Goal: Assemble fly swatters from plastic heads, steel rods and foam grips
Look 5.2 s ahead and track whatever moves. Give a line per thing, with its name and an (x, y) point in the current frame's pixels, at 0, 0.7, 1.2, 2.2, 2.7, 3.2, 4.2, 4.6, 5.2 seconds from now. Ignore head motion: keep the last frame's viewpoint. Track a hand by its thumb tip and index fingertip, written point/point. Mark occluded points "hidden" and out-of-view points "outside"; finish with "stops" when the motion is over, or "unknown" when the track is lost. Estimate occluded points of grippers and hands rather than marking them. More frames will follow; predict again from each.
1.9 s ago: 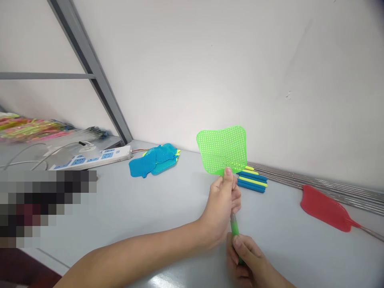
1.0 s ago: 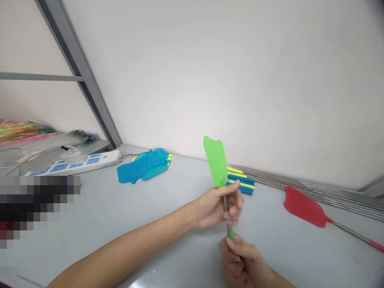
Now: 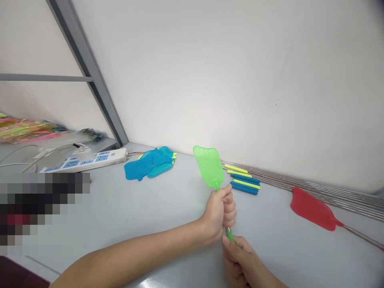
green fly swatter: (212, 175) (211, 175) (209, 175) (220, 175) (223, 177) (224, 177) (233, 168) (242, 167) (238, 169)
left hand: (231, 186)/(222, 202) (231, 186)/(221, 202) (229, 187)/(220, 201) (239, 189)/(227, 206) (247, 196)/(230, 213) (247, 197)/(231, 214) (246, 189)/(249, 203) (252, 194)/(251, 202) (248, 191)/(249, 206)
right hand: (227, 233)/(232, 256) (227, 232)/(232, 253) (223, 231)/(230, 253) (226, 243)/(232, 261) (227, 253)/(231, 268) (226, 254)/(233, 269) (232, 226)/(232, 245) (233, 222)/(231, 240) (234, 223)/(238, 245)

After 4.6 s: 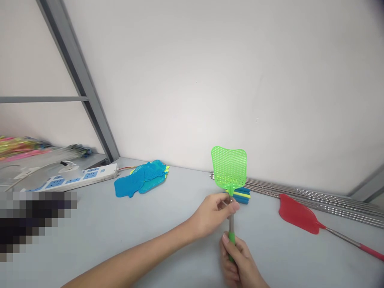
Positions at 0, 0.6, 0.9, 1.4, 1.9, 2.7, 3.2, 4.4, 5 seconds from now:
green fly swatter: (230, 178) (227, 180) (226, 180) (228, 180) (228, 179) (222, 178) (218, 175) (209, 180) (206, 180)
left hand: (238, 203)/(239, 211) (235, 201)/(237, 215) (235, 200)/(238, 215) (233, 200)/(239, 215) (233, 197)/(241, 212) (227, 193)/(229, 199) (224, 190)/(226, 195) (224, 202)/(219, 208) (211, 187)/(204, 205)
right hand: (225, 233)/(225, 253) (226, 234)/(231, 258) (226, 236)/(232, 259) (224, 235)/(230, 258) (223, 233)/(227, 255) (222, 231)/(226, 250) (220, 228)/(226, 243) (220, 229)/(224, 241) (220, 229)/(223, 241)

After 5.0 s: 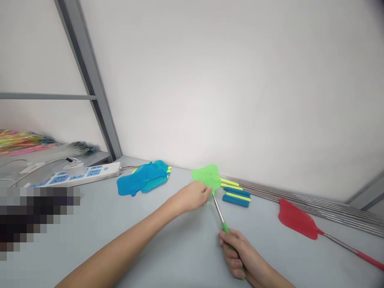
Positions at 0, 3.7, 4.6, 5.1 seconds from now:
green fly swatter: (209, 182) (294, 210) (285, 210) (285, 210)
blue plastic swatter head: (131, 183) (157, 182) (164, 183) (176, 182)
left hand: (214, 188)/(207, 206) (170, 172)/(164, 166) (176, 169)/(172, 166) (185, 167)/(181, 170)
right hand: (222, 230)/(225, 242) (343, 230)/(339, 234) (335, 220)/(327, 218) (291, 210)/(284, 210)

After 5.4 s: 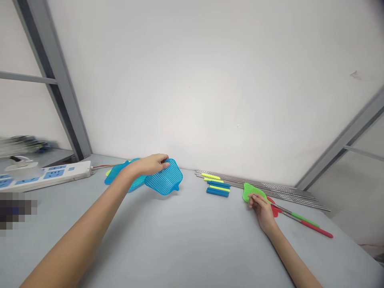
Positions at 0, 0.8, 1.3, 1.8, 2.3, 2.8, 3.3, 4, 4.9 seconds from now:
green fly swatter: (255, 193) (256, 197) (261, 204) (260, 204) (257, 203) stops
blue plastic swatter head: (164, 178) (150, 174) (152, 176) (151, 177) (151, 177) (155, 178) (156, 178) (157, 180) (161, 183)
left hand: (172, 164)/(167, 169) (157, 161)/(155, 163) (159, 162)/(155, 165) (159, 164)/(156, 166) (159, 164)/(155, 168) (163, 163)/(160, 168) (163, 163)/(159, 167) (166, 165)/(161, 169) (169, 169)/(165, 173)
right hand: (254, 196)/(250, 197) (262, 196)/(258, 193) (268, 201)/(267, 202) (268, 201)/(266, 202) (258, 192)/(255, 191) (218, 177)/(215, 172) (217, 175)/(216, 174) (217, 175)/(216, 175) (240, 180)/(239, 180)

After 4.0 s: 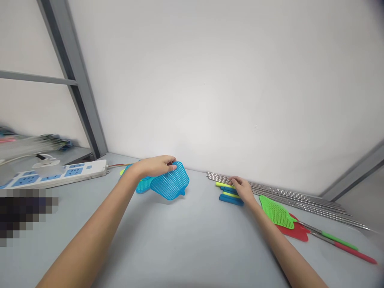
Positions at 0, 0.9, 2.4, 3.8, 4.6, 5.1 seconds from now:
blue plastic swatter head: (170, 182) (179, 186) (180, 186) hidden (164, 181) (169, 181)
right hand: (231, 179)/(230, 178) (257, 185)/(255, 185) unknown

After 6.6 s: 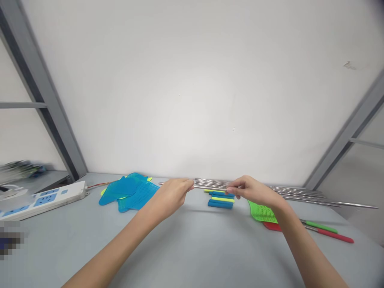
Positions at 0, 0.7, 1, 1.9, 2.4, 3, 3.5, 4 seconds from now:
steel rod: (249, 193) (252, 193) (253, 200) (252, 204) (252, 197) (250, 194) (253, 190) (252, 191)
left hand: (186, 188)/(186, 197) (183, 190)/(185, 198) (192, 201)/(193, 209) (207, 200)/(200, 214) (195, 188)/(187, 199) (194, 185)/(188, 193) (179, 174)/(178, 182) (173, 171)/(170, 180)
right hand: (230, 190)/(229, 198) (235, 190)/(239, 203) (226, 197)/(239, 209) (221, 202)/(227, 215) (233, 194)/(229, 202) (241, 191)/(241, 203) (250, 190)/(246, 200) (249, 191)/(247, 202)

